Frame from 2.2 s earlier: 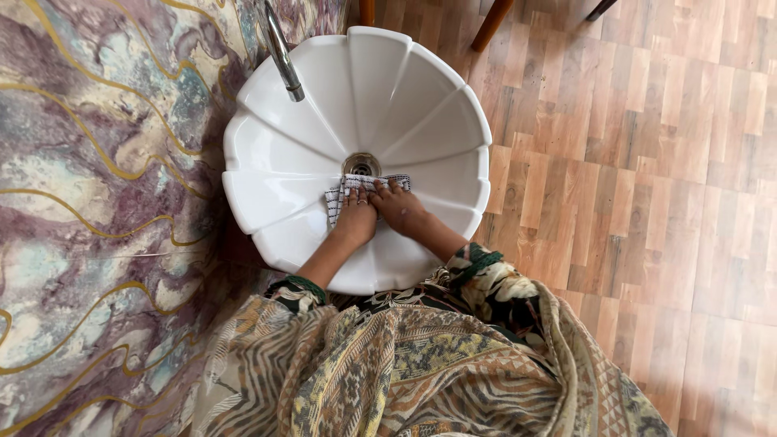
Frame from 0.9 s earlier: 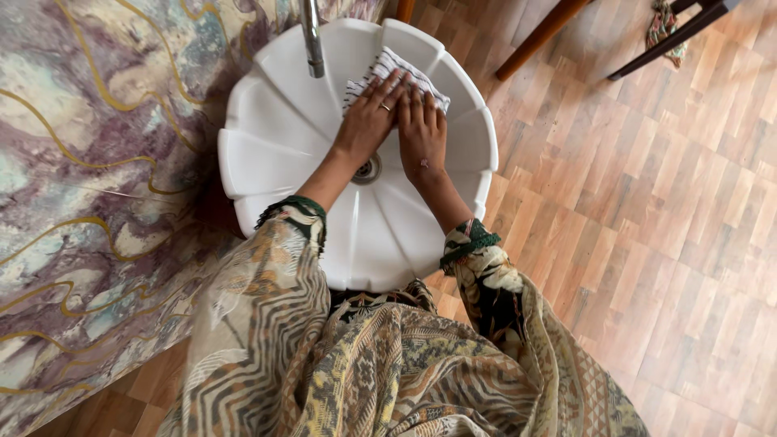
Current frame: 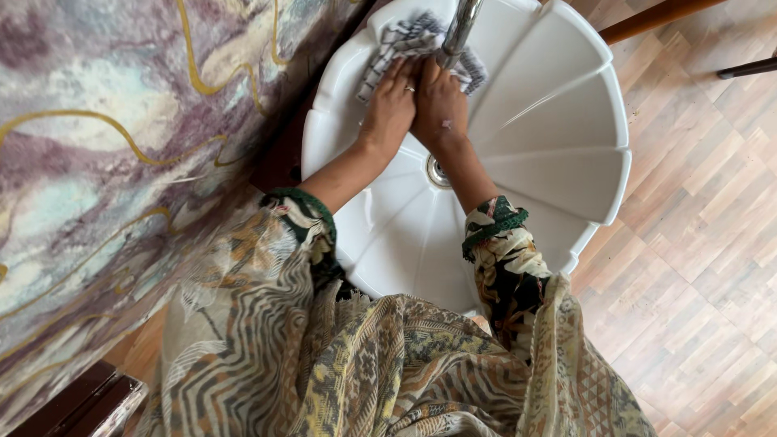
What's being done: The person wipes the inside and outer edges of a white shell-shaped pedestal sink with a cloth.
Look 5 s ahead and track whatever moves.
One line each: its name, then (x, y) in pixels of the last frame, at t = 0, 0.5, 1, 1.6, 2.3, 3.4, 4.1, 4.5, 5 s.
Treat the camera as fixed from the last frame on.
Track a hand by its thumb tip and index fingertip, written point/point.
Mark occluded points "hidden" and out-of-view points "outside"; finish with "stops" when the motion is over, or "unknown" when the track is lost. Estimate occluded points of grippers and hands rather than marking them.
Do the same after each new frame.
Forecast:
white checkered cloth: (415, 51) (380, 103) (443, 236) (443, 145) (410, 222) (371, 161) (513, 81) (478, 217) (395, 226)
left hand: (407, 101)/(411, 73) (374, 150)/(376, 120) (424, 269)/(429, 266) (420, 178)/(433, 147) (384, 250)/(397, 222) (349, 193)/(358, 162) (480, 119)/(492, 88) (443, 226)/(464, 215) (372, 241)/(389, 225)
right hand: (413, 99)/(434, 58) (389, 147)/(393, 113) (449, 278)/(447, 259) (441, 180)/(444, 145) (411, 270)/(408, 230) (382, 209)/(366, 166) (509, 124)/(511, 82) (457, 251)/(475, 225) (381, 268)/(386, 236)

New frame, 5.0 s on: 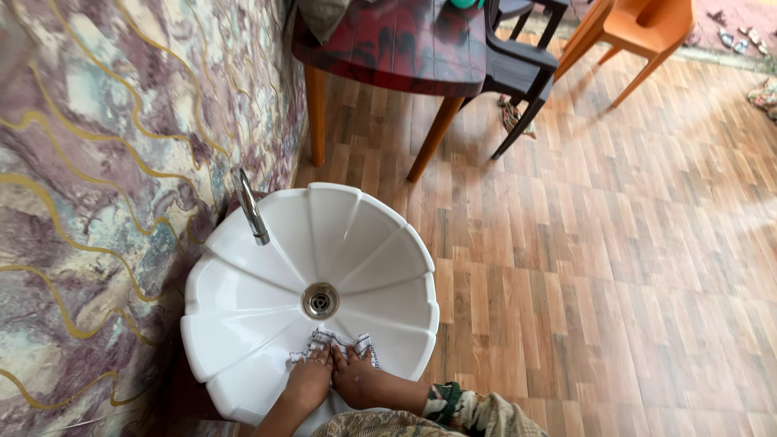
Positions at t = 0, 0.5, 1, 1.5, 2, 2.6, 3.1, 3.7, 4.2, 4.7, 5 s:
white checkered cloth: (334, 347) (317, 369) (303, 312) (273, 360) (266, 266) (329, 204) (377, 281) (376, 338) (338, 376) (303, 369) (308, 321)
left hand: (324, 374)/(332, 351) (302, 392)/(306, 376) (289, 341)/(291, 312) (264, 413)/(270, 375) (276, 295)/(267, 269) (321, 240)/(322, 212) (367, 311)/(383, 283) (366, 370)/(379, 346) (331, 422)/(340, 405) (323, 392)/(317, 389) (321, 348)/(313, 326)
right hand: (339, 388)/(330, 360) (334, 396)/(315, 388) (312, 353)/(295, 326) (315, 394)/(274, 384) (300, 283)/(280, 281) (347, 230)/(331, 222) (406, 294)/(389, 300) (405, 356)/(384, 349) (375, 401)/(352, 389) (342, 395)/(317, 355) (327, 339)/(315, 321)

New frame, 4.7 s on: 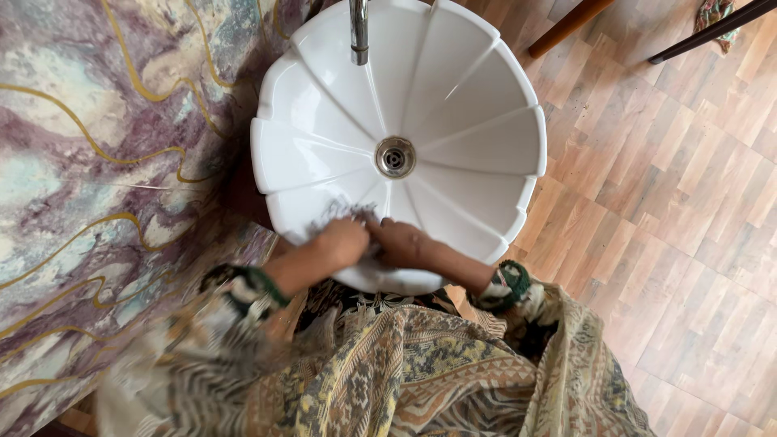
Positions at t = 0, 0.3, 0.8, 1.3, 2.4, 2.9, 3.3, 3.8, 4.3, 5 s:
white checkered cloth: (348, 221) (366, 177) (337, 155) (311, 157) (393, 183) (408, 174) (446, 185) (411, 201) (388, 210) (395, 191)
left hand: (359, 249)/(354, 244) (369, 209)/(368, 185) (332, 192)/(339, 173) (315, 191)/(322, 187) (382, 212)/(390, 207) (407, 213)/(412, 194) (431, 221)/(438, 196) (398, 239)/(397, 224) (373, 238)/(375, 223) (374, 218)/(382, 195)
right hand: (379, 260)/(367, 214) (380, 204)/(374, 180) (356, 190)/(339, 157) (332, 204)/(322, 146) (405, 205)/(395, 180) (417, 196)/(407, 176) (456, 205)/(450, 195) (423, 234)/(407, 211) (397, 257)/(386, 226) (395, 229)/(386, 204)

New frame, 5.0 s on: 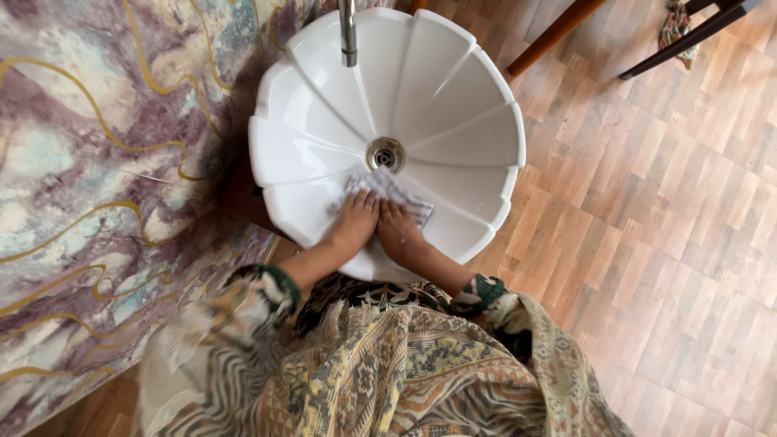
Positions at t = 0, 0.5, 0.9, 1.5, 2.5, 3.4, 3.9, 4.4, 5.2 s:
white checkered cloth: (385, 194) (403, 164) (455, 58) (429, 113) (339, 190) (401, 229) (405, 232) (404, 196) (400, 251)
left hand: (365, 221)/(373, 198) (382, 180)/(385, 176) (434, 99)/(447, 73) (410, 139)/(422, 112) (341, 226)/(338, 229) (387, 255)/(390, 232) (394, 235)/(394, 221) (390, 237)/(402, 207) (384, 279)/(390, 270)
right hand: (386, 231)/(377, 206) (420, 180)/(404, 176) (466, 108)/(451, 75) (426, 146)/(427, 111) (381, 219)/(341, 198) (425, 268)/(398, 239) (415, 238)/(407, 225) (395, 239)/(406, 200) (420, 288)/(407, 271)

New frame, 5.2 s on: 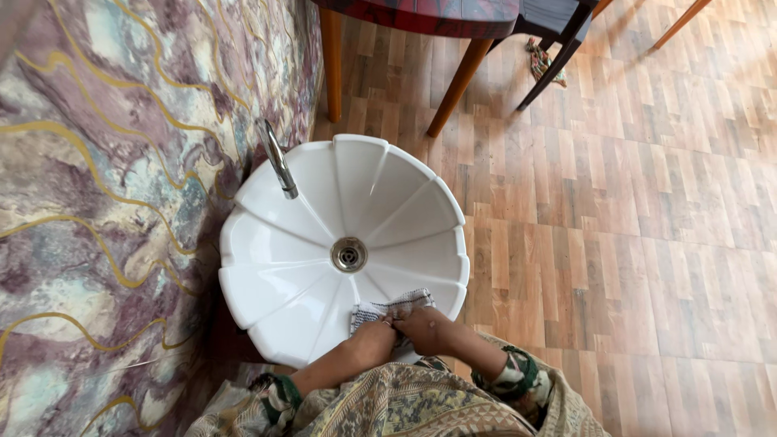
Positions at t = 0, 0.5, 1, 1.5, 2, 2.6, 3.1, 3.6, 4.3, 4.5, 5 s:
white checkered cloth: (392, 312) (366, 258) (346, 233) (325, 235) (325, 169) (400, 213) (372, 284) (380, 246) (317, 298) (335, 306) (292, 288)
left hand: (388, 343)/(391, 333) (362, 282)/(365, 266) (356, 259)/(354, 245) (337, 272)/(328, 254) (333, 200)/(329, 178) (395, 248)/(401, 222) (397, 309)/(391, 294) (399, 266)/(394, 261) (341, 304)/(334, 301) (367, 322)/(360, 323) (317, 302)/(314, 295)
right hand: (421, 338)/(404, 328) (383, 283)/(372, 260) (366, 256)/(353, 235) (345, 258)/(321, 239) (340, 188)/(322, 174) (415, 234)/(403, 222) (401, 279)/(376, 285) (406, 253)/(381, 249) (349, 290)/(318, 298) (368, 294)/(334, 310) (327, 286)/(294, 280)

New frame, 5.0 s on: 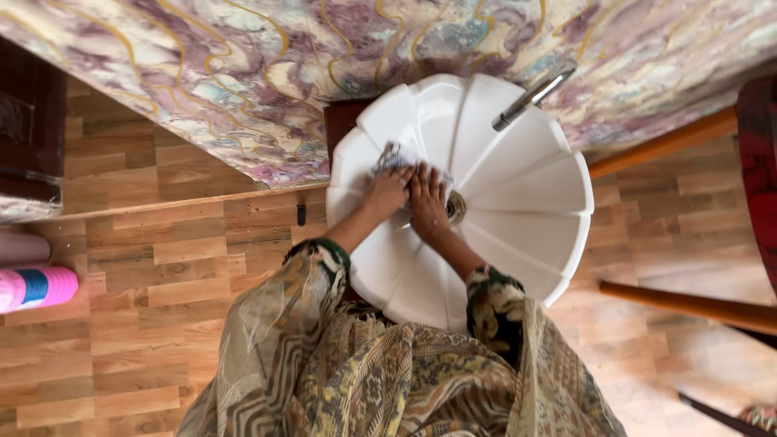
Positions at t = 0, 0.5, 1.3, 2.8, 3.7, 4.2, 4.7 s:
white checkered cloth: (407, 169) (394, 142) (415, 216) (441, 228) (426, 221) (396, 258) (392, 253)
left hand: (398, 197)/(402, 192) (392, 179)/(391, 162) (410, 254)/(414, 230) (454, 264)/(441, 224) (418, 239)/(428, 226) (393, 278)/(406, 271) (385, 279)/(397, 259)
right hand: (417, 202)/(417, 167) (412, 181)/(404, 140) (424, 247)/(420, 215) (446, 261)/(446, 230) (428, 254)/(439, 222) (412, 290)/(413, 263) (401, 299)/(405, 263)

